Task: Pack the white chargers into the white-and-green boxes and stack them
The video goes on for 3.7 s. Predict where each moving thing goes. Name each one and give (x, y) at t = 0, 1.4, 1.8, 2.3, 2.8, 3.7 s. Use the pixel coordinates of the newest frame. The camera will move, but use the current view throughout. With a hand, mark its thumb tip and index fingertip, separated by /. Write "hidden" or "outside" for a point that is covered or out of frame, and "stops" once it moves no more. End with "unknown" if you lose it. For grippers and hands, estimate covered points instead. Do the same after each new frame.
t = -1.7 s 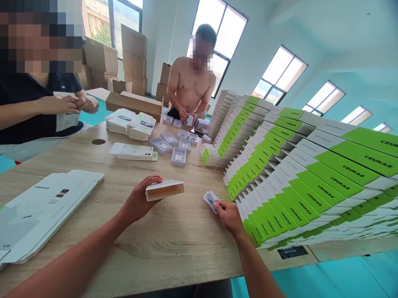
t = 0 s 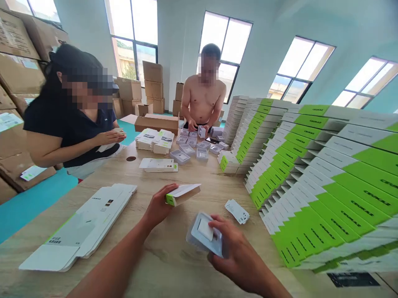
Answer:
white-and-green charger box: (183, 195) (205, 272) (205, 275) (205, 276) (202, 270) (230, 155)
white charger in plastic tray: (206, 234) (207, 272) hidden hidden hidden hidden
left hand: (176, 200)/(180, 188) (182, 288)/(196, 284) (194, 294)/(195, 289) (193, 296)/(205, 286) (197, 287)/(198, 257) (195, 222)/(205, 215)
right hand: (213, 255)/(206, 223) (226, 288)/(222, 284) (220, 297)/(221, 296) outside/(219, 297) (233, 288)/(232, 274) (197, 169)/(196, 164)

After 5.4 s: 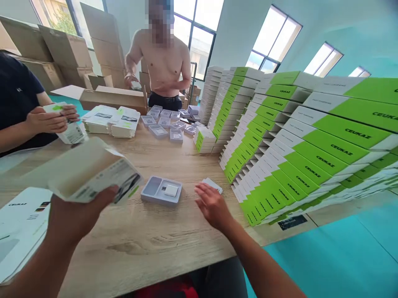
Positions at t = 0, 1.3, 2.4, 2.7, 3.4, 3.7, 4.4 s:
white-and-green charger box: (96, 174) (139, 207) (123, 220) (118, 224) (139, 225) (154, 232) (179, 254)
white charger in plastic tray: (162, 191) (162, 191) (169, 204) (172, 206) (179, 253) (169, 252) (178, 257)
left hand: (119, 182)/(102, 174) (133, 245)/(143, 191) unknown
right hand: (196, 202)/(191, 192) (133, 246)/(137, 231) (174, 222)/(166, 230) (154, 233)/(166, 207) (196, 279)/(186, 267) (146, 292)/(172, 216) (195, 273)/(189, 265)

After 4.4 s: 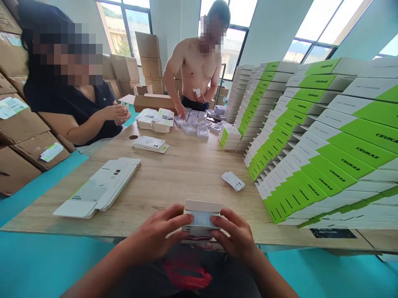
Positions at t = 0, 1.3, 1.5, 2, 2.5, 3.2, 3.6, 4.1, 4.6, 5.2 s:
white-and-green charger box: (202, 221) (200, 225) (198, 190) (228, 132) stops
white-and-green charger box: (150, 143) (150, 143) (150, 143) (150, 143) (150, 143) (174, 153) (184, 162) (187, 165) (193, 169) (191, 167)
small white instruction leaflet: hidden hidden hidden hidden hidden (226, 174) (230, 177) (229, 177) (199, 168) (200, 163)
left hand: (182, 230)/(193, 220) (189, 231)/(188, 207) (188, 192)/(203, 188) (185, 181)/(196, 172) (196, 189)/(191, 191) (176, 153)/(171, 150) (184, 163)/(180, 158) (185, 166)/(182, 162) (183, 168)/(185, 160) (181, 166)/(183, 158)
right hand: (215, 230)/(211, 221) (223, 229)/(221, 218) (207, 212)/(210, 184) (223, 128)/(227, 123) (153, 156)/(161, 142) (216, 160)/(216, 161) (230, 186)/(230, 181) (232, 180)/(230, 182) (202, 165)/(205, 177) (201, 159)/(205, 168)

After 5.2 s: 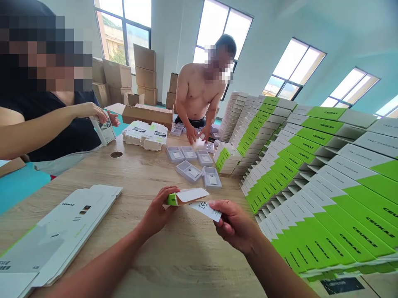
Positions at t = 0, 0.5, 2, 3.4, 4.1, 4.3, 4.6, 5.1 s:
white-and-green charger box: (187, 198) (187, 197) hidden (159, 234) (206, 265) outside outside outside
white charger in plastic tray: (211, 178) (211, 178) (191, 205) (207, 250) (216, 269) outside outside hidden
right hand: (207, 203)/(210, 213) (209, 201)/(208, 197) (181, 237)/(177, 215) (215, 278)/(217, 228) (225, 290)/(241, 249) outside outside outside

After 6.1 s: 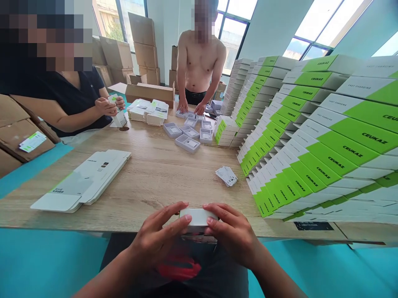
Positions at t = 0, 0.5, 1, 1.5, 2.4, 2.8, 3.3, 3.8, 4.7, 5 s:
white-and-green charger box: (198, 220) (191, 161) (228, 121) stops
white-and-green charger box: (84, 179) (84, 179) (84, 179) (84, 179) (93, 169) (177, 190) (184, 185) (191, 201) (202, 182) (201, 189)
left hand: (181, 227)/(189, 215) (183, 173)/(195, 169) (184, 180)/(191, 180) (187, 186)/(191, 186) (101, 165)/(87, 159) (163, 222)/(169, 173) (172, 199)/(180, 185) (184, 175)/(192, 183) (184, 202)/(203, 163) (183, 203)/(204, 179)
right hand: (209, 228)/(204, 227) (199, 168)/(202, 154) (207, 133)/(208, 130) (231, 174)/(232, 173) (219, 181)/(220, 182) (198, 180)/(183, 185) (210, 183)/(195, 184) (208, 176)/(198, 185) (229, 170)/(205, 173) (213, 182)/(200, 176)

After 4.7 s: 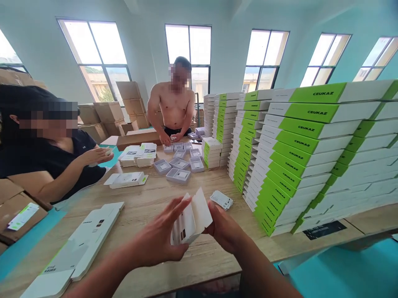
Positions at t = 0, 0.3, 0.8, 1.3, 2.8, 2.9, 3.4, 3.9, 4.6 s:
white-and-green charger box: (190, 219) (191, 227) (189, 229) (192, 238) (185, 228) (187, 232) (190, 237) (188, 230) (185, 237)
left hand: (180, 246)/(189, 198) (179, 248)/(192, 215) (182, 240)/(194, 217) (178, 243)/(191, 242) (171, 242)/(172, 237) (171, 244)/(174, 245) (167, 246)/(179, 244) (172, 244)/(181, 232) (174, 253)/(177, 252)
right hand: (210, 201)/(192, 208) (197, 217)/(188, 213) (191, 218)/(200, 233) (193, 232)/(206, 243) (191, 237)/(187, 229) (195, 245)/(193, 230) (196, 250)/(189, 245) (188, 240)/(187, 241) (188, 230)/(188, 228)

